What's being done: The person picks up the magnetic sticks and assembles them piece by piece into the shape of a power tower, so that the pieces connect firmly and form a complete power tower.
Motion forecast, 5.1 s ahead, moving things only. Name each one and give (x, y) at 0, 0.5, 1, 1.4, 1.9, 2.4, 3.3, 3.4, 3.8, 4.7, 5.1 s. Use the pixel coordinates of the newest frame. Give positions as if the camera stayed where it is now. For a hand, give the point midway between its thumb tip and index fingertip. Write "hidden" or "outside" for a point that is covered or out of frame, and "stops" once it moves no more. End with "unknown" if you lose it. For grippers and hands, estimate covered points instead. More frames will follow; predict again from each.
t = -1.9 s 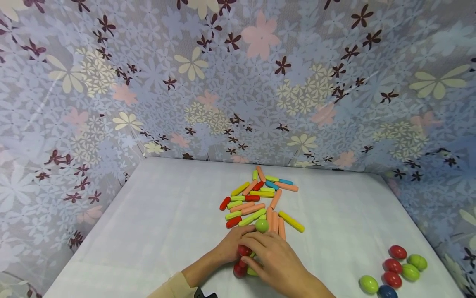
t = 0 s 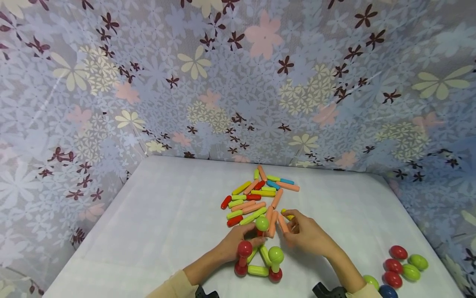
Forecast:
magnetic ball-and-stick tower: (260, 255) (259, 255) (259, 255) (259, 254) (262, 250) (268, 246) stops
long peach magnetic stick: (283, 224) (268, 241) (267, 243) (268, 243) (269, 238) (273, 238) (271, 234) stops
long yellow magnetic stick: (289, 216) (289, 216) (289, 216) (289, 216) (289, 216) (289, 216) (304, 216) (304, 215) (305, 226) (288, 248) (281, 247)
right hand: (287, 226) (275, 243) (275, 247) (281, 263) (284, 259) (292, 244) (305, 217) (305, 216) (307, 228) (295, 250) (289, 251)

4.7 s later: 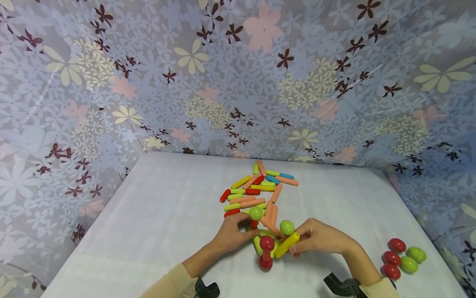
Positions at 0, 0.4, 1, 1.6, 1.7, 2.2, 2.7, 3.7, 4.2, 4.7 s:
long yellow magnetic stick: (286, 245) (280, 244) (279, 243) (278, 244) (282, 232) (285, 230) (284, 236) (284, 248) stops
left hand: (264, 226) (264, 231) (267, 231) (266, 230) (266, 230) (267, 233) (266, 230) (255, 219) (241, 210) (250, 201)
right hand: (294, 246) (288, 246) (286, 245) (265, 249) (261, 249) (274, 244) (300, 248) (297, 247) stops

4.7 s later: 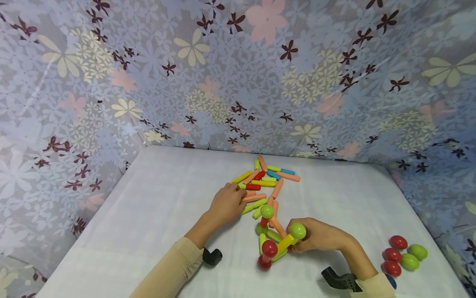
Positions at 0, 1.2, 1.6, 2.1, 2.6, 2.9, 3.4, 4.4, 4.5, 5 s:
long peach magnetic stick: (254, 198) (243, 192) (256, 224) (267, 238) (265, 239) stops
left hand: (250, 197) (253, 195) (263, 226) (275, 239) (276, 243) (274, 245) (272, 246) (272, 219) (271, 220) (269, 222)

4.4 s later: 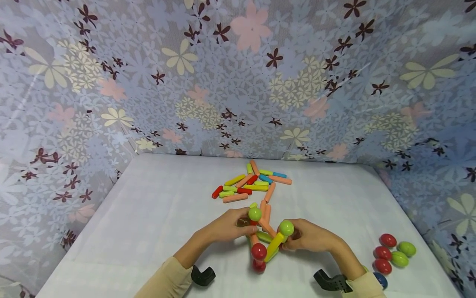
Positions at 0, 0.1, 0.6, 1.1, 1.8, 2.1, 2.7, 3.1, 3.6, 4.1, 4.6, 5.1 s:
magnetic ball-and-stick tower: (266, 238) (266, 239) (266, 238) (263, 239) (263, 240) (263, 240) (263, 240) (264, 241) (263, 241) (263, 241) (260, 243) (257, 244)
long yellow magnetic stick: (274, 245) (274, 245) (275, 241) (271, 247) (271, 247) (271, 247) (271, 248) (271, 248) (270, 249) (275, 242) (270, 239) (265, 237)
long peach magnetic stick: (254, 239) (254, 239) (254, 240) (251, 238) (251, 238) (251, 238) (251, 238) (251, 237) (251, 237) (254, 247) (256, 253) (256, 256)
short lime magnetic stick: hidden hidden hidden hidden hidden hidden (267, 203) (268, 216) (267, 223) (263, 222) (255, 225) (250, 229)
right hand: (286, 240) (285, 240) (285, 237) (286, 231) (259, 215) (264, 219) (274, 204) (272, 216) (273, 223) (271, 219) (265, 216) (267, 216)

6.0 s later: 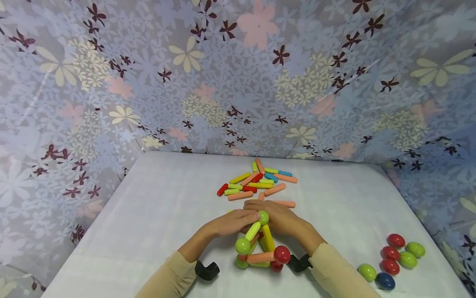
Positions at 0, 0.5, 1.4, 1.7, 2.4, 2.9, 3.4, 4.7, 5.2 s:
magnetic ball-and-stick tower: (261, 244) (260, 243) (263, 231) stops
long yellow magnetic stick: (268, 238) (266, 235) (266, 223) (265, 223) (264, 222) (264, 223) hidden hidden hidden
long peach magnetic stick: (260, 257) (260, 255) (265, 242) (264, 241) (264, 240) (264, 239) (268, 224) stops
short lime magnetic stick: (253, 231) (251, 230) (252, 220) (252, 219) (251, 219) (251, 220) (263, 236) stops
short lime magnetic stick: hidden (269, 210) (269, 210) (266, 211) (267, 212) (266, 215) (255, 220) stops
short lime magnetic stick: hidden hidden (281, 201) (281, 201) (281, 201) (281, 201) hidden (279, 204) (271, 219)
long peach magnetic stick: (274, 190) (288, 188) stops
left hand: (267, 217) (264, 216) (264, 204) (263, 201) (262, 202) (262, 202) (260, 211) (267, 202) (267, 203)
right hand: (256, 212) (276, 209) (284, 212) (278, 214) (283, 223) (282, 224) (277, 210) (281, 200) (279, 215)

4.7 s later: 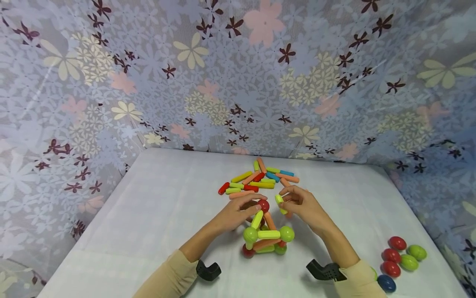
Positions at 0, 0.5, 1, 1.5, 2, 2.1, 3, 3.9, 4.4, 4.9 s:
short lime magnetic stick: (269, 234) (269, 234) (269, 234) (268, 235) (271, 235) (272, 234) (279, 225) stops
short lime magnetic stick: (257, 219) (258, 219) (257, 219) (255, 220) (256, 223) (256, 225) (268, 211) stops
short lime magnetic stick: (281, 204) (273, 219) (273, 218) (272, 219) (272, 219) (271, 217) (262, 225) stops
short red magnetic stick: (251, 188) (251, 188) (251, 188) (251, 188) (251, 188) (251, 188) (251, 188) (272, 198) (284, 188) (286, 199)
right hand: (283, 199) (281, 215) (279, 214) (281, 225) (278, 227) (280, 224) (282, 196) (277, 199) (285, 188) (291, 202)

